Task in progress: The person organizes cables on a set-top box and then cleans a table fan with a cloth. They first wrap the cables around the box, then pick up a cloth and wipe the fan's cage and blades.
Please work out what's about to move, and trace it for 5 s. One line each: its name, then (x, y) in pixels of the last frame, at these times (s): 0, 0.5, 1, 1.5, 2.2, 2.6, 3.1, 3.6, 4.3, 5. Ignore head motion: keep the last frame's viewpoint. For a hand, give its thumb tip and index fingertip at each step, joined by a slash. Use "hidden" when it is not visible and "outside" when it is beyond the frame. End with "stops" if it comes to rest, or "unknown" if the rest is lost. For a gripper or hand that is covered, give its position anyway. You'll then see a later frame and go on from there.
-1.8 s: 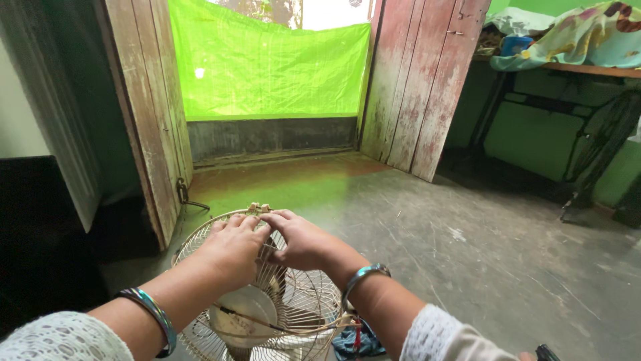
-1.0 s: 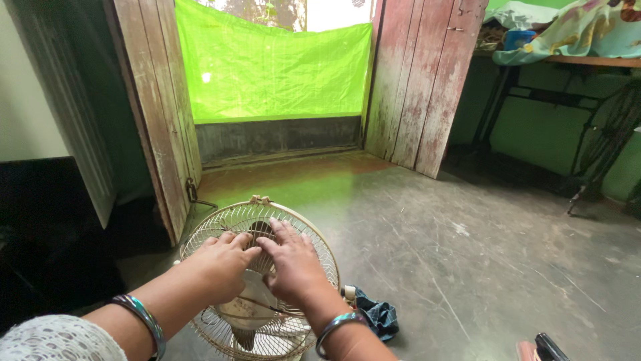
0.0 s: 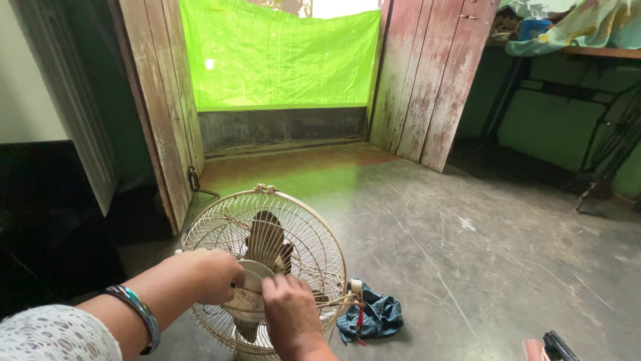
taped fan power cord: (252, 291) (249, 270) (278, 226) (298, 193) (364, 213) (378, 211) (415, 201) (370, 175) (339, 166) (387, 178)
left hand: (225, 299)/(241, 290) (226, 277)/(230, 274) (225, 220)/(232, 223) (241, 179)/(242, 181) (337, 195)/(341, 194) (328, 205)/(330, 211) (388, 191)/(386, 187) (342, 176)/(345, 168) (314, 182)/(318, 184) (368, 205)/(367, 203)
right hand: (271, 304)/(270, 293) (268, 281)/(267, 275) (309, 244)/(309, 240) (342, 230)/(340, 225) (379, 245)/(379, 250) (415, 223)/(412, 224) (413, 230)/(424, 220) (348, 197)/(338, 188) (347, 170)/(346, 174) (392, 180)/(389, 179)

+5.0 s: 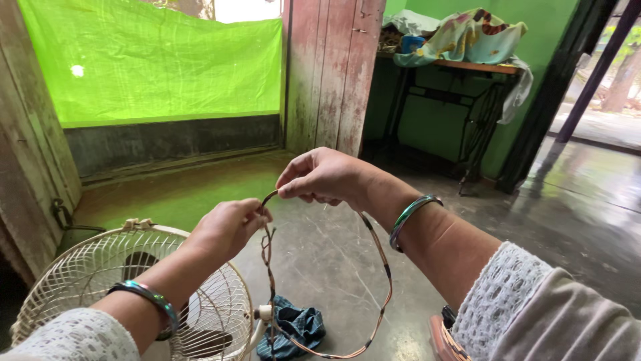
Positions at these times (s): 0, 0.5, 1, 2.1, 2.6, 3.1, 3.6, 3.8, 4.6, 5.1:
taped fan power cord: (272, 196) (300, 216) (301, 217) (288, 205) (297, 207) (295, 211) (294, 226) (296, 229) (306, 244) (300, 246)
left hand: (266, 222)/(266, 219) (305, 220)/(304, 219) (299, 241)/(299, 240) (297, 216)/(283, 222) (300, 238)/(294, 220) (281, 240)/(286, 234) (281, 257)/(283, 245) (288, 257)/(290, 255) (306, 255)/(303, 254) (277, 228)/(280, 227)
right hand: (283, 195)/(282, 193) (303, 211)/(309, 214) (301, 205)/(304, 197) (309, 216)/(302, 207) (308, 202)/(308, 196) (315, 204)/(312, 203) (323, 217)/(310, 222) (325, 219)/(315, 228) (324, 234)/(318, 242) (340, 235)/(323, 240)

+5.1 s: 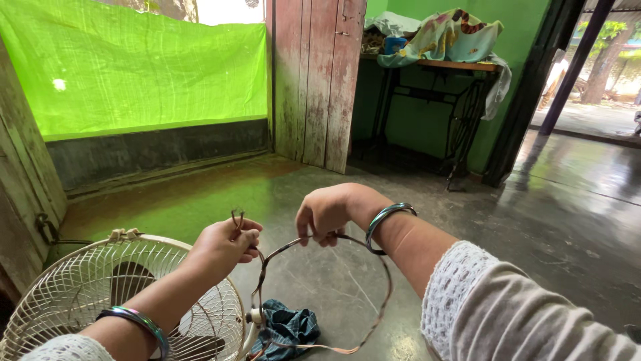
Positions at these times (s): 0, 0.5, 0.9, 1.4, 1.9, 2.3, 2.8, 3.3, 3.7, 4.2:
taped fan power cord: (280, 249) (261, 219) (250, 159) (233, 121) (217, 103) (164, 93) (13, 86) outside outside outside
left hand: (257, 232)/(261, 230) (254, 249)/(261, 250) (232, 192)/(245, 195) (175, 145)/(194, 150) (152, 162)/(176, 168) (115, 174)/(141, 184) outside outside outside (73, 271)/(75, 265)
right hand: (320, 235)/(303, 242) (289, 208)/(273, 218) (272, 154)/(277, 153) (284, 172)/(286, 165) (259, 148)/(271, 181) (215, 131)/(211, 129) (108, 128)/(89, 111) outside outside outside

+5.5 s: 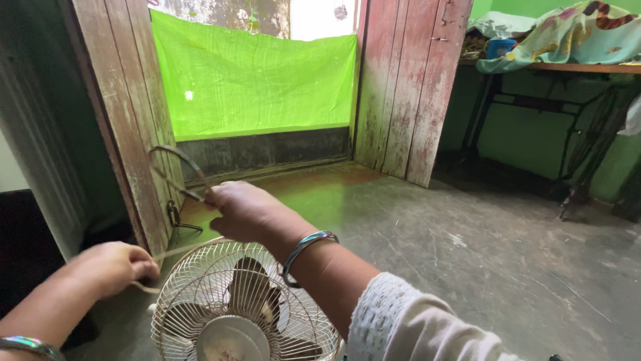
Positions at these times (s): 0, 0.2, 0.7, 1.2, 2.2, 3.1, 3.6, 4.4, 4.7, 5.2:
taped fan power cord: (180, 165) (178, 189) (262, 160) (310, 172) (347, 341) (338, 351) outside outside outside outside
left hand: (156, 270)/(155, 272) (166, 233)/(164, 236) (269, 186)/(267, 179) (313, 214)/(317, 202) (297, 257)/(307, 237) (323, 277)/(341, 247) (327, 297)/(346, 276) (327, 300)/(344, 282) (309, 278)/(321, 257) (310, 261)/(310, 262)
right hand: (213, 228)/(210, 207) (214, 237)/(209, 217) (272, 193)/(272, 179) (340, 197)/(319, 198) (317, 273)/(313, 255) (333, 302)/(329, 284) (333, 331)/(334, 303) (395, 340)/(399, 336) (339, 271)/(337, 284) (295, 344)/(329, 277)

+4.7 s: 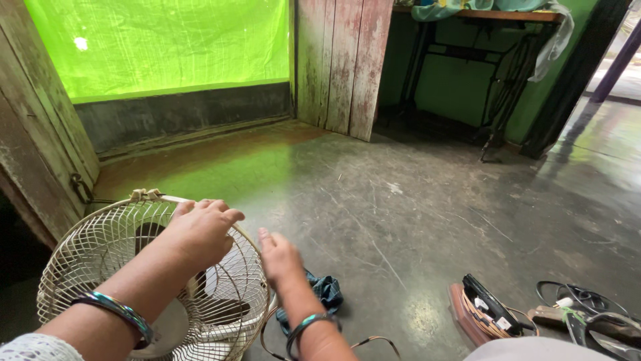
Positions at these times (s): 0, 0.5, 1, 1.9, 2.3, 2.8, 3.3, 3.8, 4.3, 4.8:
white table fan: (158, 289) (154, 283) (156, 275) (154, 280) (140, 280) (123, 270) (120, 270) (133, 266) stops
taped fan power cord: (351, 343) (351, 343) (351, 343) (351, 343) (351, 343) (351, 343) (351, 343) (293, 335) (302, 311) (307, 274)
left hand: (228, 240)/(241, 217) (227, 223)/(228, 223) (235, 220)/(230, 216) (245, 301)/(268, 252) (225, 301)/(257, 256) (182, 308)/(228, 257) (205, 307)/(240, 262) (246, 312)/(274, 269) (267, 298)/(273, 252) (266, 240)/(271, 250)
right hand: (262, 229)/(264, 242) (215, 310)/(253, 237) (228, 316)/(257, 242) (242, 321)/(258, 255) (216, 314)/(234, 260) (181, 316)/(220, 261) (204, 315)/(218, 260) (259, 316)/(267, 305) (276, 271)/(275, 281) (295, 227)/(283, 251)

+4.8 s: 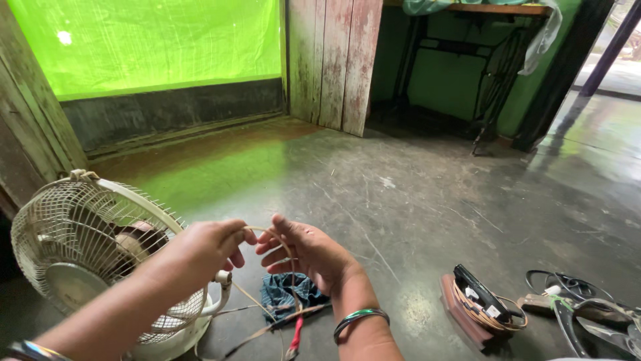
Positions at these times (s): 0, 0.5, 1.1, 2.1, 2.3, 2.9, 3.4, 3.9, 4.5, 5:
taped fan power cord: (288, 266) (268, 284) (270, 319) (270, 319) (270, 319) (270, 319) (270, 319) (270, 319) hidden hidden
blue checked cloth: (290, 297) (290, 297) (290, 297) (290, 297) (290, 297) (290, 297) (290, 297) (292, 268) (184, 188) (159, 197)
left hand: (246, 233)/(253, 243) (229, 259)/(237, 250) (222, 253)/(236, 229) (221, 239)/(207, 289) (233, 241)/(236, 248) (280, 235)/(280, 237) (275, 236)/(275, 243) (269, 241)/(270, 258) (248, 226)/(242, 173) (165, 152)/(177, 151)
right hand: (274, 219)/(263, 244) (242, 236)/(230, 250) (265, 246)/(258, 224) (212, 271)/(204, 279) (228, 257)/(221, 262) (277, 239)/(269, 247) (280, 297)/(283, 288) (294, 311)/(299, 302) (259, 191)/(244, 201) (181, 190)/(205, 141)

